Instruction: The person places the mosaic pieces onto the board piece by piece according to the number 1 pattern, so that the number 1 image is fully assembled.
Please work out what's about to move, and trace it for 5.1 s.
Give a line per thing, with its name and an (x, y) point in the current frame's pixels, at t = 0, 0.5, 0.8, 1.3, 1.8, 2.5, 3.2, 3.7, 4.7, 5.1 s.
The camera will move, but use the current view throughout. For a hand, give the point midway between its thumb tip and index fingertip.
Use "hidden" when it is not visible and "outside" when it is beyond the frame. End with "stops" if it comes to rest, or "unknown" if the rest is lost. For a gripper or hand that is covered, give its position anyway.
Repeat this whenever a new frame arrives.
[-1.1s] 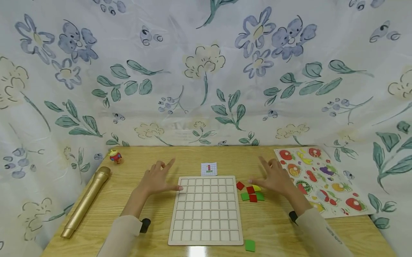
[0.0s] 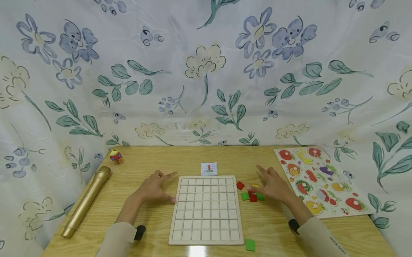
yellow square mosaic tile: (256, 187) (256, 187) (256, 187) (256, 187) (257, 188) (258, 187) (256, 185) (250, 182) (228, 184) (221, 184)
right hand: (249, 177) (246, 181) (247, 183) (252, 186) (252, 188) (256, 191) (254, 189) (248, 184) (226, 187) (219, 187)

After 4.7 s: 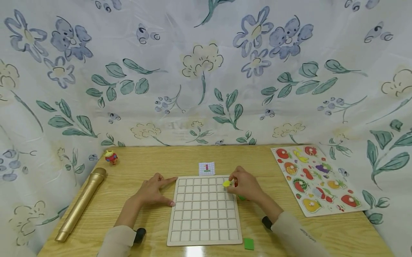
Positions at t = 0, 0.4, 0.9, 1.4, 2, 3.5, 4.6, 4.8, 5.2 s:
yellow square mosaic tile: (227, 183) (219, 184) (211, 185) (204, 186) (199, 187) stops
right hand: (224, 187) (217, 187) (209, 188) (202, 188) (198, 188) (195, 189) (210, 188) (216, 187) (227, 184)

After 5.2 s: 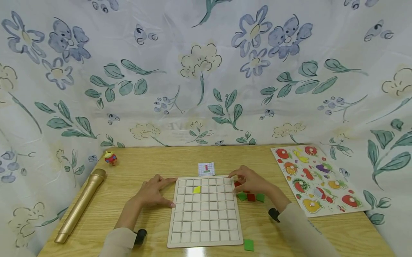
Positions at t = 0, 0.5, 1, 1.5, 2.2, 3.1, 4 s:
red square mosaic tile: (238, 184) (238, 184) (238, 184) (239, 187) (235, 185) (219, 188) (210, 189)
right hand: (226, 185) (233, 184) (233, 186) (237, 189) (233, 187) (217, 191) (207, 191)

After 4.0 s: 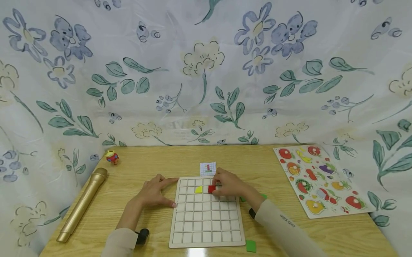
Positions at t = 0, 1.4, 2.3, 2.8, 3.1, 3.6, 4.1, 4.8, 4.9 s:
right hand: (209, 191) (203, 190) (214, 189) (223, 188) (228, 187) (236, 186) (240, 187) (245, 191) (245, 191)

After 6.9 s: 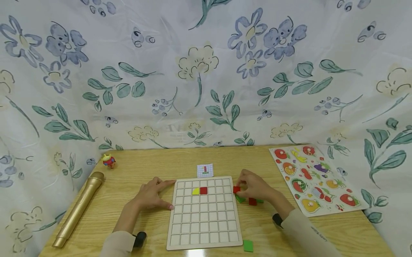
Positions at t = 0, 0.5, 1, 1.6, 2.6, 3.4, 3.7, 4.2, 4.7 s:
red square mosaic tile: (237, 190) (230, 191) (223, 192) (216, 195) (207, 197) stops
right hand: (233, 192) (226, 194) (218, 196) (213, 198) (203, 199) (200, 199) (200, 199) (203, 201) (212, 200)

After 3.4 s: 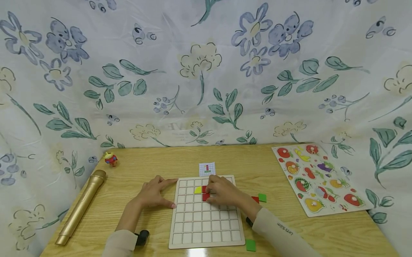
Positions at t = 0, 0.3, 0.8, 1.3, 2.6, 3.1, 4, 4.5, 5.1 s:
right hand: (202, 198) (202, 198) (206, 200) (214, 199) (243, 196) (251, 200) (253, 200) (252, 199) (246, 198)

